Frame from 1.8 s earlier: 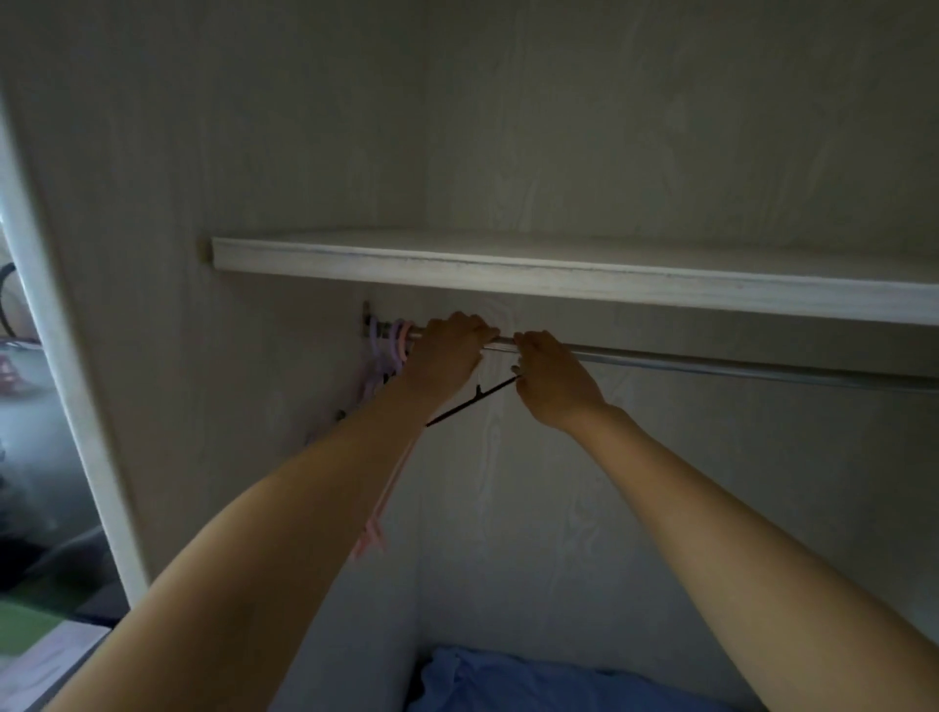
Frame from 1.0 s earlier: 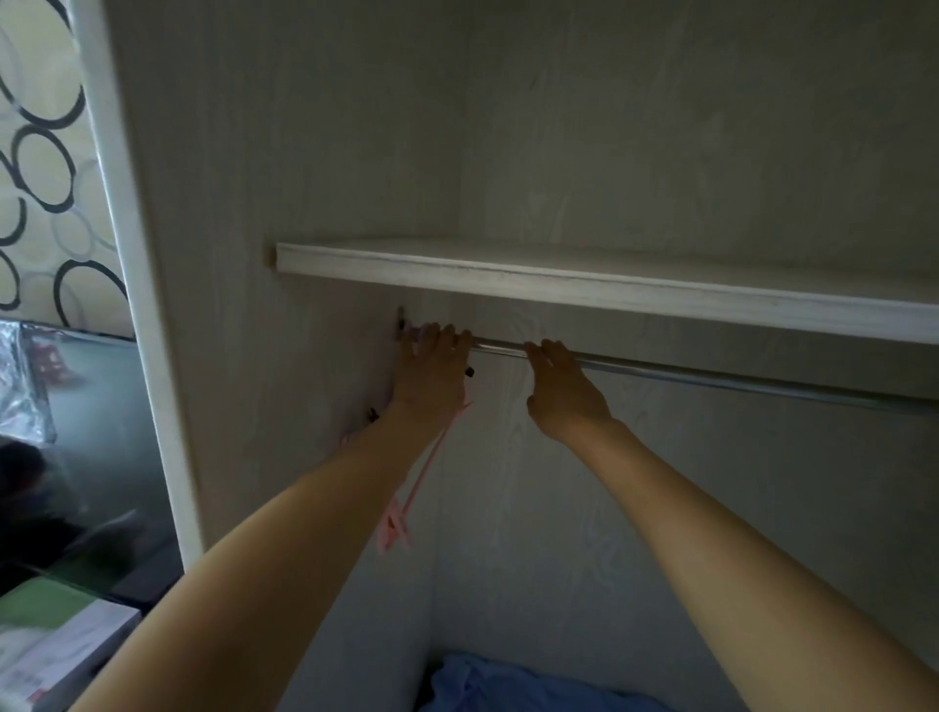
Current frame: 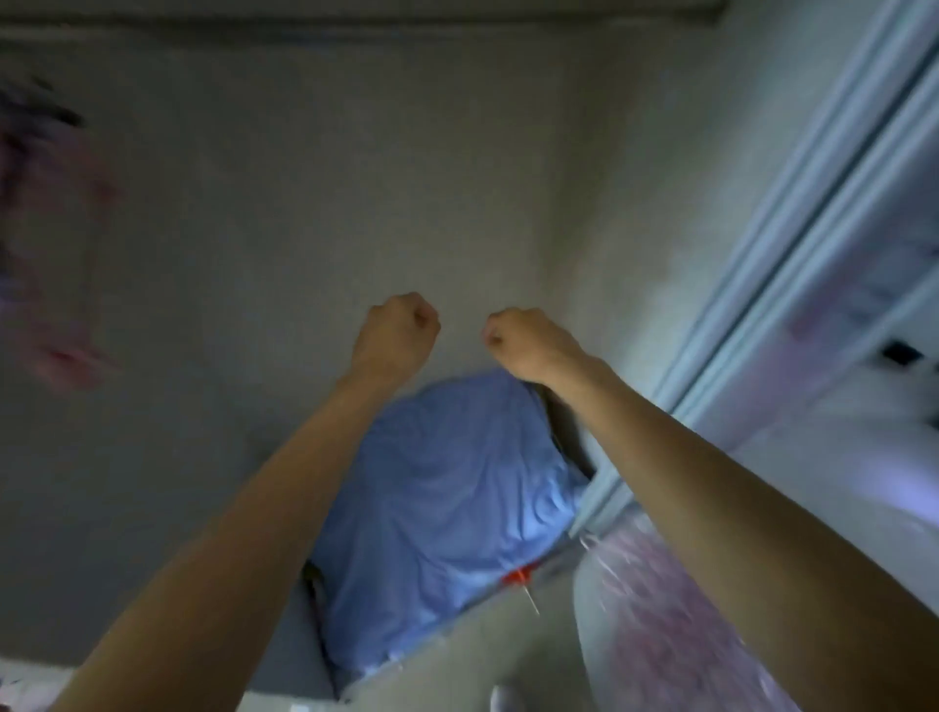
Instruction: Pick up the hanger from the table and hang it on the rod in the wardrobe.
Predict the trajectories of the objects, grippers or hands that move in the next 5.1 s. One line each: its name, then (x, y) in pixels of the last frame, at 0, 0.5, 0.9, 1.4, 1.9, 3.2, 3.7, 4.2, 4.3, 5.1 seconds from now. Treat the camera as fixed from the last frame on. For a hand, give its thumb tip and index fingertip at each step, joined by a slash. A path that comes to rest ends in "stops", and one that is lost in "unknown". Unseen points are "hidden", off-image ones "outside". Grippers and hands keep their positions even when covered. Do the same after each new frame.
left hand: (426, 316)/(428, 318) (670, 521)/(665, 523) (740, 608)/(732, 589) (759, 656)/(735, 624) (795, 633)/(784, 647) (818, 612)/(798, 621) (809, 588)/(787, 593) (775, 602)/(759, 614) (767, 602)/(751, 615) (750, 608)/(734, 613)
right hand: (497, 336)/(486, 340) (731, 595)/(730, 580) (771, 664)/(774, 630) (770, 667)/(770, 632) (792, 650)/(783, 627) (834, 634)/(828, 622) (835, 612)/(835, 601) (808, 657)/(801, 600) (794, 666)/(802, 611) (768, 698)/(760, 694)

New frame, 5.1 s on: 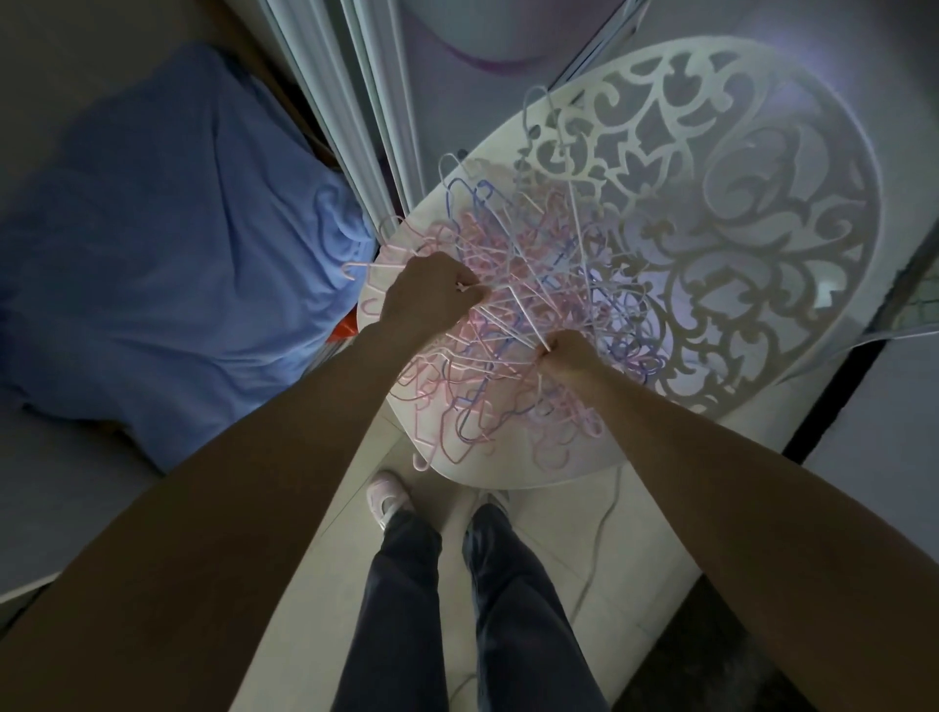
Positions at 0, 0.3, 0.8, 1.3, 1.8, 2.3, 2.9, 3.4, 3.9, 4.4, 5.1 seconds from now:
white wire hanger: (477, 311) (474, 309) (484, 315) (483, 324) (493, 324) (499, 330) (530, 338) (525, 339) (521, 340) (513, 321) (507, 310)
left hand: (487, 282)/(477, 294) (485, 281)/(473, 281) (458, 290)/(456, 279) (457, 299)/(454, 294) (463, 302)/(457, 293) (535, 356)/(524, 279) (515, 360)/(523, 307) (500, 355)/(510, 305) (490, 356)/(507, 308) (497, 352)/(499, 281) (486, 345)/(500, 284)
right hand: (544, 361)/(541, 359) (547, 350)/(547, 352) (568, 376)/(561, 346) (583, 382)/(579, 349) (572, 391)/(572, 389) (578, 383)/(572, 388) (633, 388)/(627, 389) (622, 377)/(608, 379) (632, 358)/(600, 366) (649, 350)/(641, 364) (675, 340)/(697, 362)

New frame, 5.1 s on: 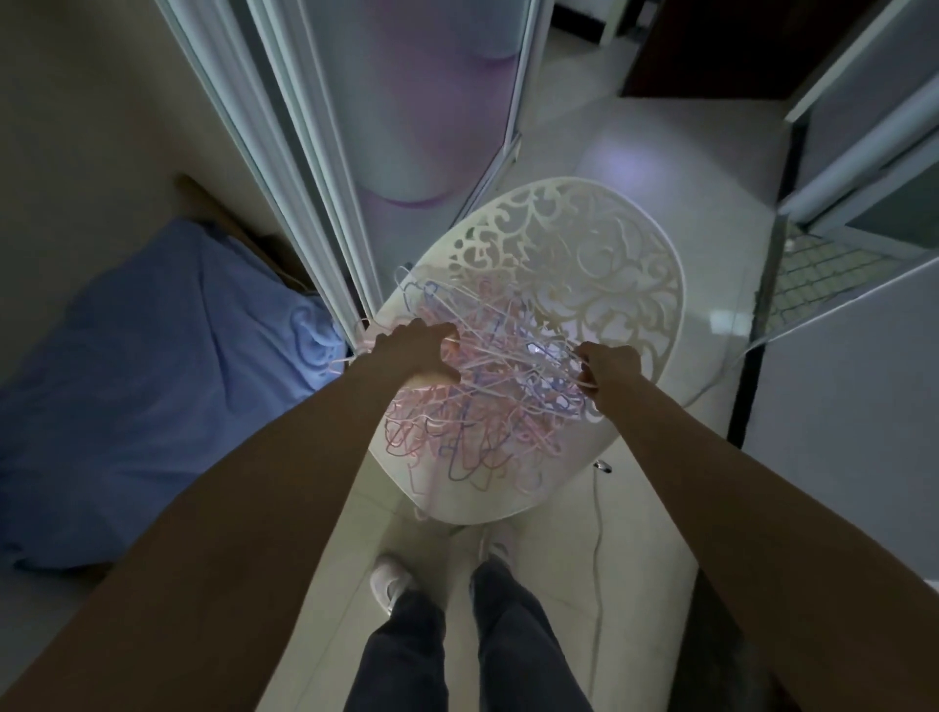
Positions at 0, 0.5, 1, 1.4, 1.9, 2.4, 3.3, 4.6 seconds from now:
white wire hanger: (467, 357) (509, 360) (490, 333) (454, 345) (425, 353) (426, 340) (438, 326) (70, 290)
white wire hanger: (502, 326) (538, 329) (525, 316) (509, 305) (490, 307) (483, 292) (492, 291) (273, 188)
left hand: (458, 381)/(458, 342) (491, 373)/(501, 346) (474, 350)/(484, 315) (449, 347)/(458, 310) (426, 361)/(440, 322) (426, 347)/(439, 307) (458, 347)/(458, 294) (180, 209)/(104, 179)
right hand: (576, 354)/(588, 362) (617, 368)/(620, 371) (603, 348)/(608, 349) (568, 348)/(555, 354) (522, 287)/(526, 302) (523, 283)/(503, 314) (524, 313)/(527, 297) (219, 226)/(194, 224)

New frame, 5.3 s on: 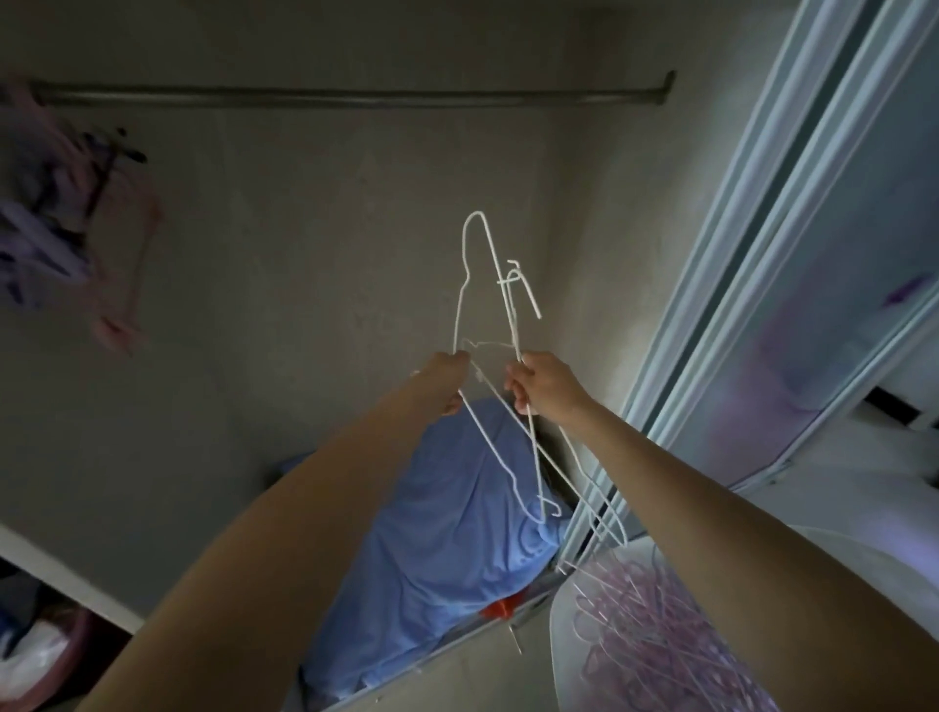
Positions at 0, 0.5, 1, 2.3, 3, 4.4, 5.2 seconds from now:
white wire hanger: (491, 367) (487, 344) (418, 311) (289, 283) (240, 260) (168, 253) (130, 262)
white wire hanger: (550, 429) (545, 394) (481, 291) (397, 258) (370, 215) (355, 240) (332, 227)
pink clip hanger: (129, 242) (129, 242) (129, 242) (129, 242) (129, 242) (129, 242) (108, 257)
left hand: (459, 355)/(468, 376) (456, 297)/(449, 327) (373, 276)/(367, 258) (298, 220)/(304, 228) (240, 198)/(236, 212) (181, 126)/(165, 67) (130, 112)/(114, 85)
right hand: (515, 366)/(512, 391) (499, 349)/(484, 358) (459, 286)/(441, 292) (367, 190)/(374, 220) (346, 143)/(354, 166) (362, 133)/(352, 130) (290, 125)/(273, 141)

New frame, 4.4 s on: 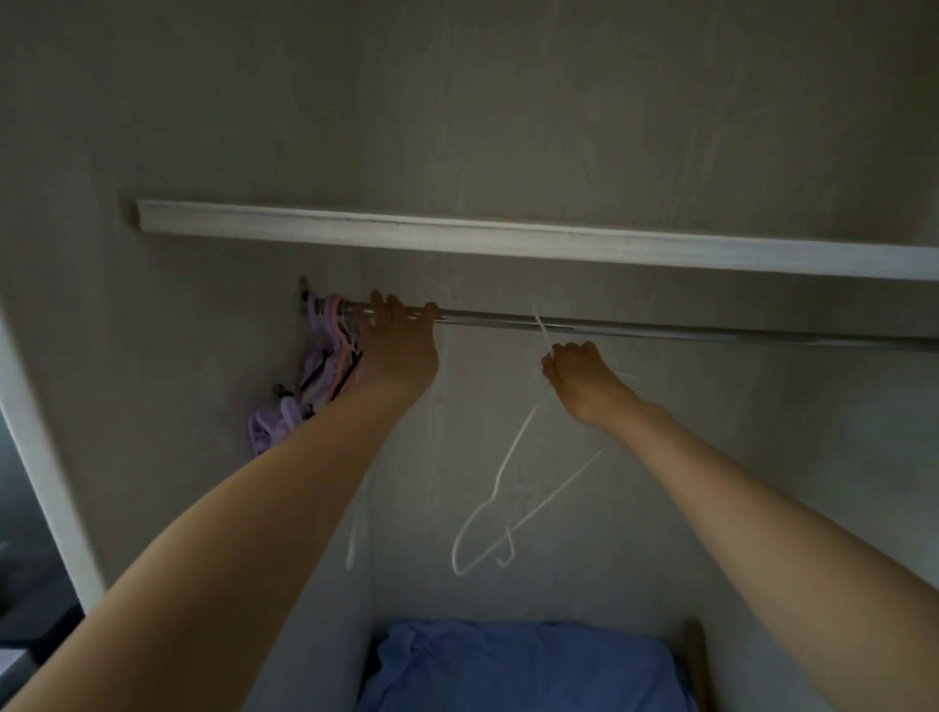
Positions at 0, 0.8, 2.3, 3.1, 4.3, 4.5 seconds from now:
white wire hanger: (374, 440) (345, 440) (332, 452) (334, 453) hidden hidden
white wire hanger: (536, 455) (517, 438) (371, 436) (361, 450) hidden hidden
pink clip hanger: (342, 367) (332, 433) (335, 418) (330, 439) hidden hidden
left hand: (421, 340)/(425, 298) (391, 327)/(388, 305) (421, 352)/(435, 296) (379, 342)/(385, 297) (633, 627)/(634, 617) outside
right hand: (569, 361)/(558, 353) (506, 347)/(487, 354) (469, 353)/(476, 303) (479, 371)/(472, 305) outside/(726, 689) outside

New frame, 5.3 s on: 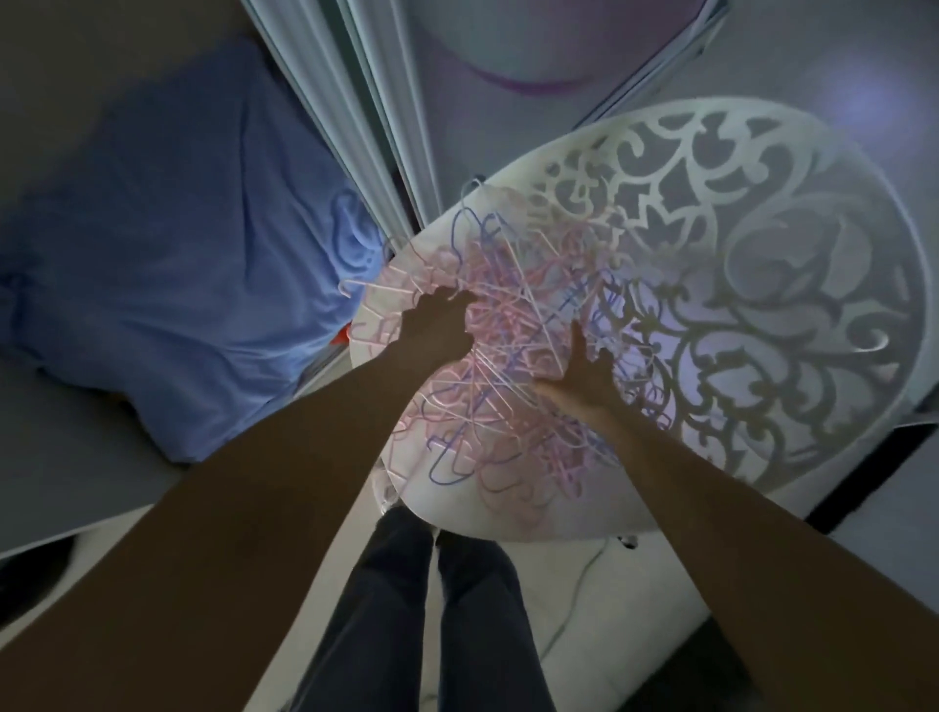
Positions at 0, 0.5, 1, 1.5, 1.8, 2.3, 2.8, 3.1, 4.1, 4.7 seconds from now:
pink wire hanger: hidden hidden hidden (513, 383) (512, 386) (526, 388) (549, 312) (549, 325) (556, 288) (558, 287)
left hand: (466, 333)/(475, 294) (445, 311)/(448, 309) (412, 323)/(418, 296) (413, 340)/(420, 328) (416, 343)/(405, 328) (394, 341)/(400, 335) (412, 340)/(418, 332) (404, 322)/(409, 325) (394, 316)/(409, 321) (393, 327)/(413, 319)
right hand: (526, 375)/(577, 317) (462, 347)/(526, 299) (482, 353)/(503, 326) (513, 350)/(507, 324) (470, 344)/(482, 336) (466, 371)/(474, 357) (471, 356)/(474, 347) (471, 337)/(467, 318) (486, 307)/(491, 305) (450, 324)/(466, 334)

